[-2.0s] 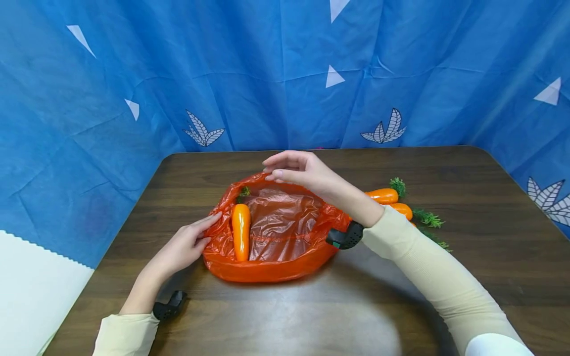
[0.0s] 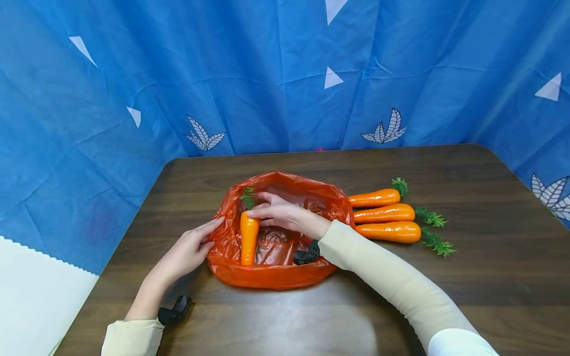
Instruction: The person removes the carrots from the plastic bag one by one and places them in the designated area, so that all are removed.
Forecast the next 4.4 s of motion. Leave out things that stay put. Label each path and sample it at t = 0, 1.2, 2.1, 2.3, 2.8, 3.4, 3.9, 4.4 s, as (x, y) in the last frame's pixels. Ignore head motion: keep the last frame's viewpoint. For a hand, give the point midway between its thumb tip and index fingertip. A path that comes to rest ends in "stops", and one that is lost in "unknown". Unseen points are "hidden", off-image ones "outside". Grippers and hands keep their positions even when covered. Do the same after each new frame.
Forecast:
orange carrot with green leaves: (249, 235) (262, 235) (313, 211) (332, 208) (376, 216) (404, 245) (400, 252) (399, 252)
right hand: (250, 205) (260, 225) (326, 196) (348, 196) (400, 213) (428, 244) (423, 250) (426, 255)

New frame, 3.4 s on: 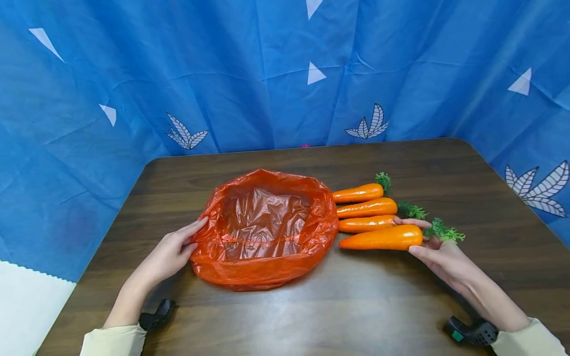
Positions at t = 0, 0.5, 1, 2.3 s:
right hand: (408, 236) (404, 243) (407, 247) (433, 240)

